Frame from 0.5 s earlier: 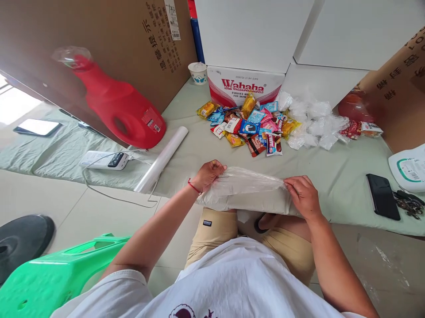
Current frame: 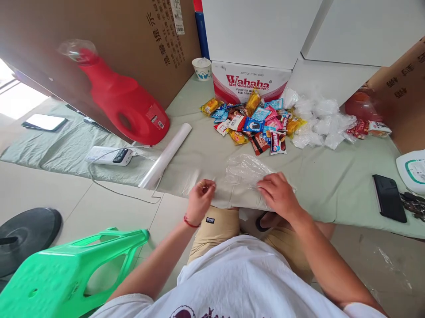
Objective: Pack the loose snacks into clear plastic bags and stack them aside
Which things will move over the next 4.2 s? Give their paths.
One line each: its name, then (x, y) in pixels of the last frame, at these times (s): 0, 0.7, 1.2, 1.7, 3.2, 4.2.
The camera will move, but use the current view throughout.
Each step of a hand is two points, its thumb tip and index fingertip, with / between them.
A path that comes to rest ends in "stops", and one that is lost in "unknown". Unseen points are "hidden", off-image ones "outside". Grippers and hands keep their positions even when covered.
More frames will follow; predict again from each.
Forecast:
clear plastic wrap sheet: (244, 171) (253, 179) (259, 187) (256, 186) (264, 188) (251, 185)
dark blue cookie packet: (254, 126) (254, 126) (254, 126) (254, 126) (254, 126) (242, 173)
left hand: (215, 185)/(215, 187) (241, 202)/(244, 194) (235, 194)/(240, 194) (234, 175)/(232, 183) (244, 171)/(244, 160) (235, 170)/(237, 159)
right hand: (264, 188)/(258, 185) (247, 188)/(245, 184) (266, 172)/(268, 173) (279, 174)/(283, 176) (289, 170)/(290, 168) (256, 179)/(249, 174)

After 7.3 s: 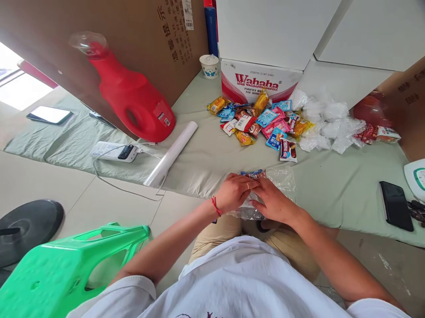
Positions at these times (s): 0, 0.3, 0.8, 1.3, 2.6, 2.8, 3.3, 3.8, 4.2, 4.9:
clear plastic wrap sheet: (267, 189) (265, 191) (258, 184) (250, 179) (253, 179) (252, 179) (247, 178) (261, 182) (271, 188) (334, 175)
dark blue cookie packet: (247, 175) (246, 175) (244, 175) (242, 175) (242, 178) (242, 178) (241, 178) hidden hidden (342, 179)
red-brown wafer packet: (256, 176) (257, 178) (252, 179) (252, 175) (253, 178) (253, 178) (251, 176) (261, 181) (269, 181) (332, 170)
left hand: (252, 190)/(261, 188) (250, 188)/(258, 187) (244, 184)/(256, 186) (239, 182)/(226, 165) (227, 174)/(224, 172) (228, 174)/(225, 171) (247, 165)/(244, 168) (255, 179)/(250, 168) (267, 188)/(268, 186) (234, 178)/(234, 174)
right hand: (252, 201)/(244, 188) (263, 215)/(256, 205) (255, 170)/(251, 172) (252, 168)/(251, 170) (284, 173)/(280, 168) (270, 174)/(264, 167) (249, 180)/(246, 167) (271, 182)/(271, 170) (273, 189)/(269, 186) (355, 175)/(348, 182)

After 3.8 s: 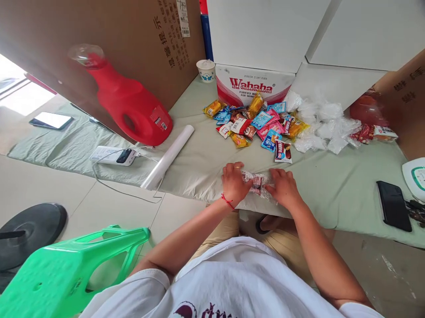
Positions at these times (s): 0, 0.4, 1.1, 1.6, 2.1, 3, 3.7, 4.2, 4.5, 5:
clear plastic wrap sheet: (256, 184) (265, 189) (329, 176) (384, 142) (384, 135) stops
dark blue cookie packet: hidden hidden (336, 180) (385, 142) (384, 136) stops
red-brown wafer packet: (256, 183) (263, 182) (326, 171) hidden hidden hidden hidden hidden hidden hidden
clear plastic wrap sheet: hidden hidden hidden hidden hidden (273, 183) (260, 193) (259, 200) (260, 191) (262, 195)
left hand: (250, 181)/(245, 170) (262, 189)/(262, 187) (229, 179)/(229, 175) (226, 178)/(228, 177) (227, 178)/(228, 178) (273, 191)/(271, 186) (252, 175)/(247, 182) (259, 189)/(253, 190) (247, 185)/(243, 189) (250, 187)/(248, 186)
right hand: (267, 183)/(267, 172) (268, 190)/(263, 187) (350, 175)/(344, 183) (387, 123)/(385, 121) (392, 137)/(391, 135) (273, 187)/(273, 193) (274, 191)/(274, 191) (258, 194)/(256, 194) (276, 191)/(276, 190) (279, 193)/(279, 193)

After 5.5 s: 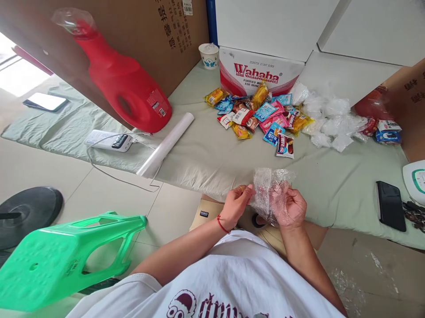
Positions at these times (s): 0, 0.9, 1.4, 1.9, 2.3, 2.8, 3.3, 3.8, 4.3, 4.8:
clear plastic wrap sheet: (271, 192) (275, 191) (272, 182) (266, 186) (259, 187) (250, 187) (254, 175) (255, 176) (260, 177) (251, 179)
left hand: (254, 184)/(252, 196) (239, 175)/(237, 180) (247, 171)/(244, 178) (251, 189)/(246, 192) (240, 188)/(233, 191) (224, 147)/(222, 150) (241, 181)/(250, 167) (214, 178)/(223, 171) (235, 168)/(240, 162) (240, 179)/(242, 176)
right hand: (287, 191)/(289, 193) (320, 190)/(320, 191) (292, 193)/(295, 186) (255, 186)/(255, 188) (272, 180)/(273, 184) (280, 169)/(284, 174) (278, 158)/(280, 163) (285, 158)/(282, 155) (241, 231)/(234, 221) (279, 148)/(289, 141)

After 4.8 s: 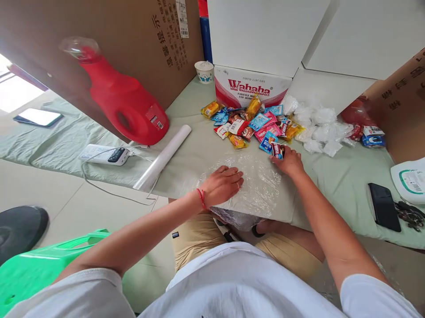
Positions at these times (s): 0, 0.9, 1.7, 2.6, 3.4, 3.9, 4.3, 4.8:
clear plastic wrap sheet: (249, 187) (245, 189) (245, 189) (245, 189) (245, 189) (239, 184) (235, 181) (241, 186)
maroon and white chocolate pie packet: (278, 151) (246, 180) (255, 168) (230, 180) (230, 180) (230, 180) (230, 180) hidden
light blue biscuit packet: (268, 142) (268, 142) (268, 142) (268, 144) (235, 175) (235, 175) (238, 176) (239, 174)
left hand: (238, 188)/(240, 185) (222, 182)/(226, 169) (222, 182)/(225, 168) (222, 181)/(223, 167) (211, 175)/(213, 170) (240, 162)/(243, 155) (235, 150)/(235, 153) (233, 190)/(234, 194)
right hand: (274, 156)/(283, 148) (248, 188)/(244, 171) (260, 167)/(260, 164) (270, 149)/(276, 151) (234, 188)/(235, 181) (233, 190)/(227, 184) (238, 190)/(227, 185) (239, 195)/(229, 189)

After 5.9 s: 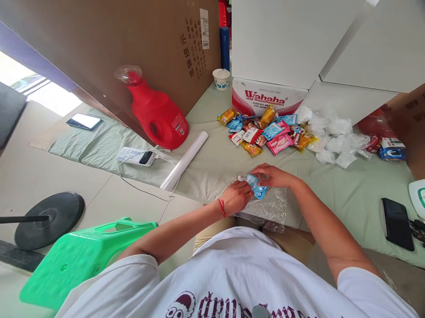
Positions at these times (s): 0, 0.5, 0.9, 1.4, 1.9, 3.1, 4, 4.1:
clear plastic wrap sheet: (260, 198) (256, 191) (254, 191) (255, 193) (258, 194) (246, 183) stops
light blue biscuit packet: (256, 186) (256, 183) (253, 180) (256, 184) (255, 181) (249, 180) stops
left hand: (251, 196)/(250, 197) (249, 192)/(251, 191) (254, 191)/(261, 188) (253, 190)/(257, 188) (252, 191)/(255, 190) (228, 178)/(238, 177) (234, 177)/(238, 179) (232, 172)/(235, 175)
right hand: (258, 183)/(251, 176) (270, 186)/(264, 187) (261, 192)/(257, 195) (264, 192)/(259, 197) (281, 216)/(273, 218) (258, 179)/(254, 178) stops

